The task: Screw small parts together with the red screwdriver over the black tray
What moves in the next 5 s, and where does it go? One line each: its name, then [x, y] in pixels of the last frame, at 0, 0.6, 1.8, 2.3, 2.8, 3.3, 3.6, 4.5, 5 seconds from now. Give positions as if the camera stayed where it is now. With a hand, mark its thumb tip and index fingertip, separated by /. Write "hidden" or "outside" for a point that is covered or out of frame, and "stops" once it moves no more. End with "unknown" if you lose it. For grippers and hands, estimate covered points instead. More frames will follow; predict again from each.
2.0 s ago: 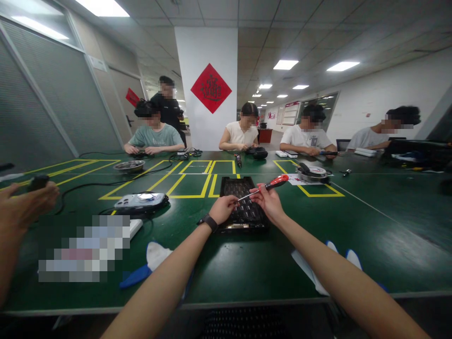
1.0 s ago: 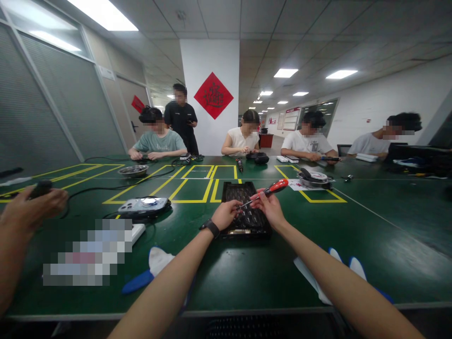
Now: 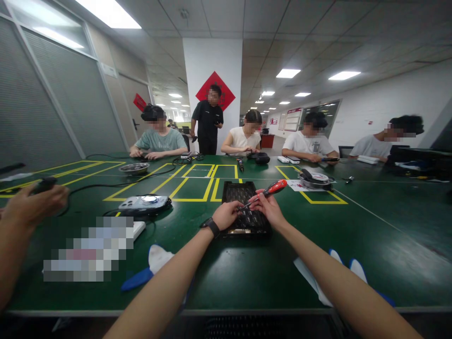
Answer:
red screwdriver: [266, 193] [268, 191] [269, 193] [269, 193] [272, 194] [271, 191] [260, 191] [253, 191] [256, 191]
left hand: [241, 213]/[244, 208] [240, 213]/[245, 209] [248, 205]/[250, 224] [249, 206]/[249, 225] [249, 207]/[249, 226] [256, 222]/[252, 219] [252, 215]/[251, 217] [252, 214]/[253, 217] [254, 218]/[254, 217]
right hand: [262, 195]/[259, 192] [265, 194]/[262, 191] [267, 193]/[261, 195] [266, 194]/[261, 196] [270, 192]/[265, 194] [269, 192]/[263, 191] [259, 197]/[254, 189] [254, 201]/[248, 196] [254, 201]/[253, 197]

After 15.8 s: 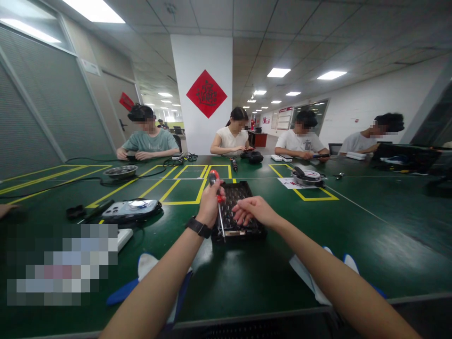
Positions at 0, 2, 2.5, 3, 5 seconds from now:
red screwdriver: [218, 197] [207, 201] stops
black tray: [237, 212] hidden [348, 218] stops
left hand: [218, 182]/[222, 182] [213, 210]/[211, 199] stops

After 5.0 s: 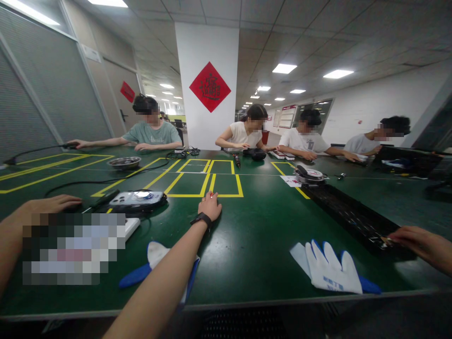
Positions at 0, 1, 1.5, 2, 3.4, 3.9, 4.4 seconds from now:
red screwdriver: [212, 195] [212, 195] [212, 195] [212, 195] [209, 202] [205, 200] [233, 191]
black tray: [347, 216] [347, 216] [347, 216] [349, 217] hidden [248, 210] [246, 213]
left hand: [221, 204]/[218, 193] [221, 204]/[218, 193] [221, 204]/[218, 193] [221, 204]/[218, 193] [217, 202]/[215, 193] [206, 193]/[201, 188] [229, 184]/[220, 173]
right hand: [401, 243]/[390, 241] [392, 241]/[387, 238] unknown

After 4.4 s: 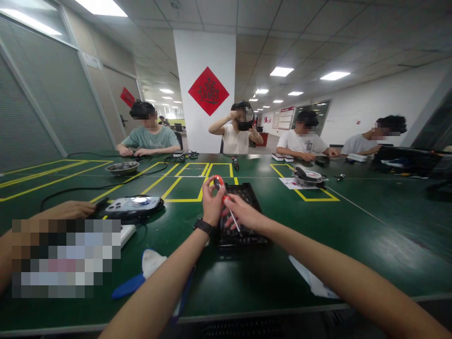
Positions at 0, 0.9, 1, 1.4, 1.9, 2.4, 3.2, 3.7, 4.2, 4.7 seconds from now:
red screwdriver: [225, 199] [262, 204] stops
small brass part: [239, 211] [239, 211] [239, 211] [239, 211] [239, 211] [242, 213] [244, 216] [230, 227] [230, 242] [233, 242]
left hand: [225, 189]/[216, 178] [220, 208]/[221, 195] [220, 208]/[221, 195] [221, 208]/[222, 195] [221, 208]/[222, 195] [220, 209]/[227, 201] stops
right hand: [229, 199]/[228, 198] [255, 204]/[254, 201] [248, 213]/[245, 210] [235, 233]/[233, 231] [243, 213]/[237, 206] [246, 208]/[242, 208] [248, 217]/[243, 210] [242, 229]/[235, 222] [239, 242]/[234, 238] [237, 242]/[234, 239]

